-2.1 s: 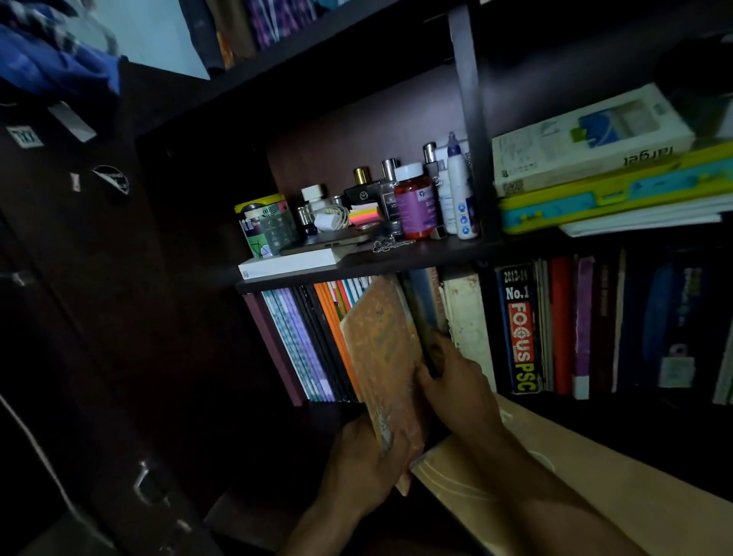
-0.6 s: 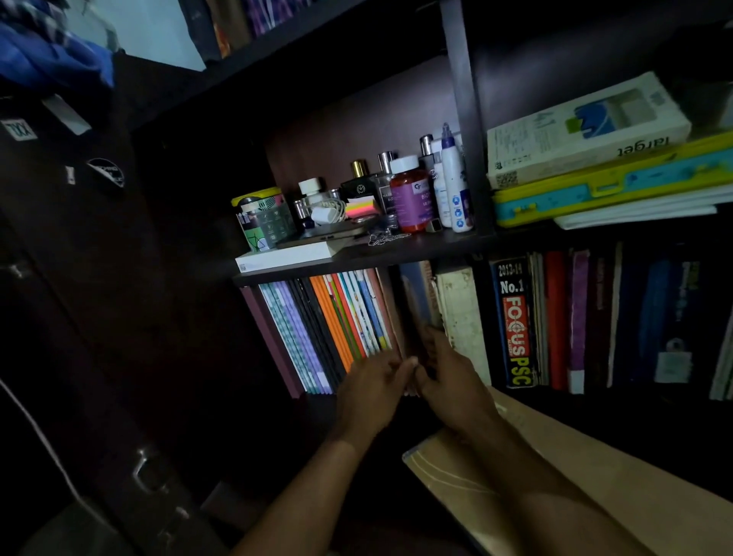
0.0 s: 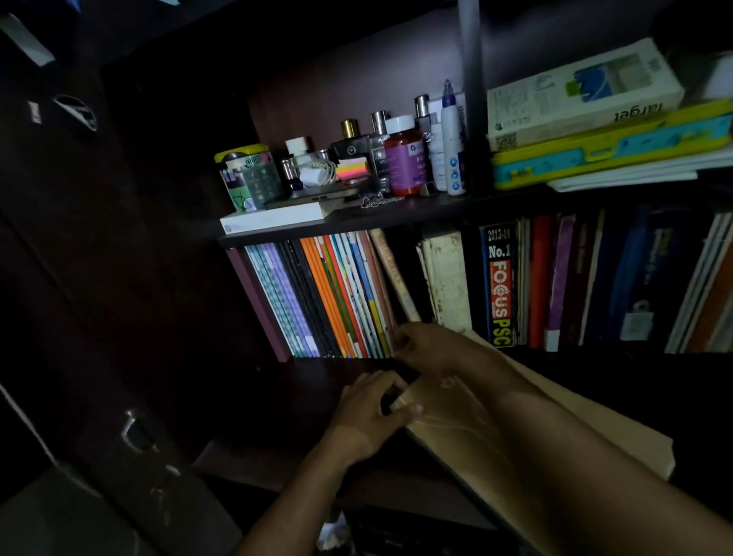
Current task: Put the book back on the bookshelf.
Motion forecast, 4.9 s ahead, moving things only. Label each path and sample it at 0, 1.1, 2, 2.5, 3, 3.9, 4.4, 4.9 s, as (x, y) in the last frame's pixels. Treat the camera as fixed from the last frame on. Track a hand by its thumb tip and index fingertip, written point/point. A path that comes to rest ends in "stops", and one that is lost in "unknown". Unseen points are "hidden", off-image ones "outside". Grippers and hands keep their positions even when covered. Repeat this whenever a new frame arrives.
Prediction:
tan book with Hindi title: (515, 436) (321, 313) (362, 326) (381, 316) (375, 305) (385, 296) (378, 278) (378, 278)
grey First Flight book: hidden (529, 424) (529, 424) (529, 424) (529, 424) (529, 424) (538, 425) (442, 392)
blue-covered book with beige spine: (396, 279) hidden hidden (414, 261) (402, 269) (384, 277) stops
left hand: (424, 406)/(407, 397) (352, 358)/(348, 345) (363, 366)/(362, 361) (402, 377)/(393, 342) (393, 357)/(391, 357) (403, 361)/(400, 376) (433, 400)/(412, 386) (379, 353)/(368, 338)
right hand: (396, 355)/(397, 348) (377, 311)/(376, 307) (398, 324)/(411, 282) (382, 319)/(383, 309) (398, 328)/(401, 306) (409, 350)/(393, 318) (413, 322)/(407, 320) (477, 343)/(481, 352)

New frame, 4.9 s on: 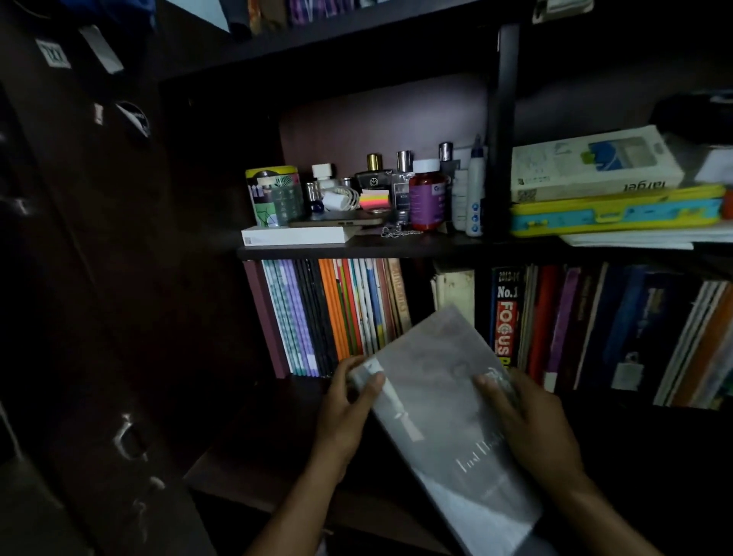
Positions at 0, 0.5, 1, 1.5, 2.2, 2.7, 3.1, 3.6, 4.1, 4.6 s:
grey First Flight book: (447, 424) (373, 366) (367, 356) (391, 353) (394, 323) (400, 320) (395, 318) (397, 310) hidden hidden
blue-covered book with beige spine: (401, 298) (410, 299) (419, 300) (426, 301) (420, 303) (403, 295) stops
left hand: (389, 379)/(376, 363) (341, 379)/(333, 364) (376, 387)/(365, 385) (423, 405)/(404, 374) (419, 359)/(385, 336) (404, 351)/(399, 346) (394, 367)/(400, 341) (403, 359)/(378, 311) (356, 371)/(310, 328) (342, 365)/(297, 328)
right hand: (484, 379)/(485, 387) (436, 411)/(440, 367) (403, 376)/(399, 346) (415, 370)/(412, 336) (416, 365)/(425, 325) (408, 379)/(407, 342) (404, 390)/(401, 345) (396, 403)/(410, 338) (370, 350)/(344, 301) (349, 340)/(322, 286)

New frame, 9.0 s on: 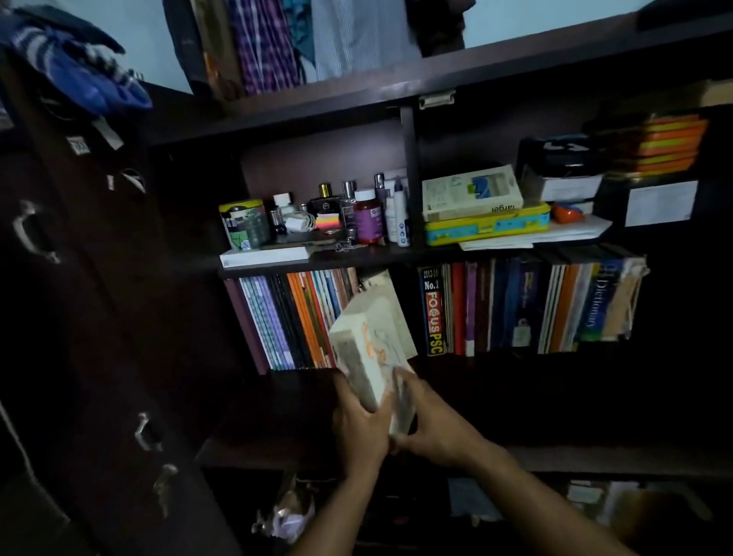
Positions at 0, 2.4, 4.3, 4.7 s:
thick white book with scribbled cover: (372, 358) (411, 335) hidden (392, 325)
thick worn cream book: (393, 310) hidden hidden (380, 295)
right hand: (382, 437)/(396, 362) (413, 391)/(420, 341) unknown

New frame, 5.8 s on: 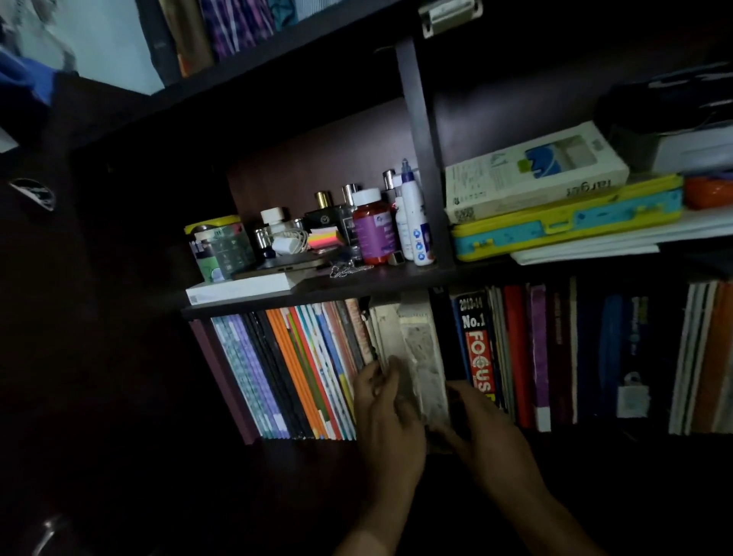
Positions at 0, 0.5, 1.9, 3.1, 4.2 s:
thick white book with scribbled cover: (424, 361) (416, 365) (424, 357) (426, 346) (423, 355)
left hand: (395, 398)/(397, 355) (393, 379)/(366, 337) (446, 332)/(406, 294) (431, 401)/(392, 345) (511, 410)/(446, 353)
right hand: (431, 426)/(440, 394) (426, 417)/(440, 414) (416, 438)/(425, 417) (457, 403)/(448, 384) (593, 455)/(626, 345)

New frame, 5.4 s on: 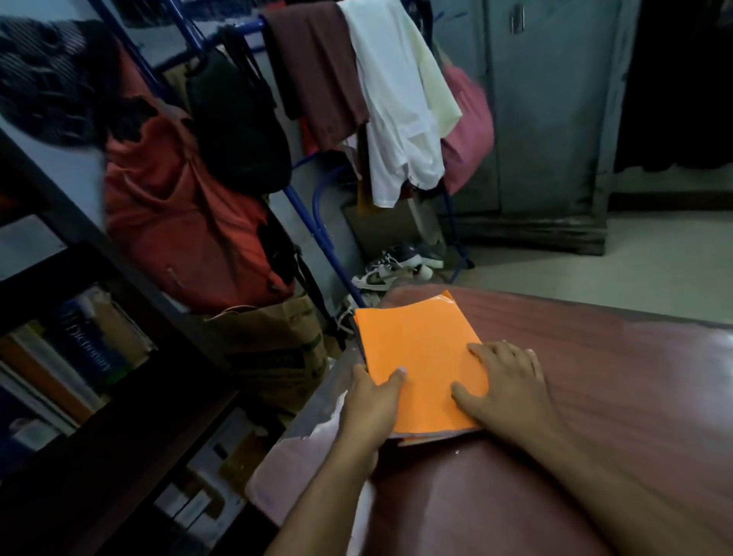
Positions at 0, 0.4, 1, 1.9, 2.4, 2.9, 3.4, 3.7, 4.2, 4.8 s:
light orange notebook: (421, 367) (340, 436) outside outside hidden outside outside outside outside outside
dark orange notebook: (429, 439) (375, 537) outside outside outside stops
left hand: (399, 365)/(376, 364) (306, 459)/(254, 429) outside outside unknown
right hand: (455, 385)/(465, 346) (386, 449)/(386, 403) outside outside outside outside outside outside outside outside

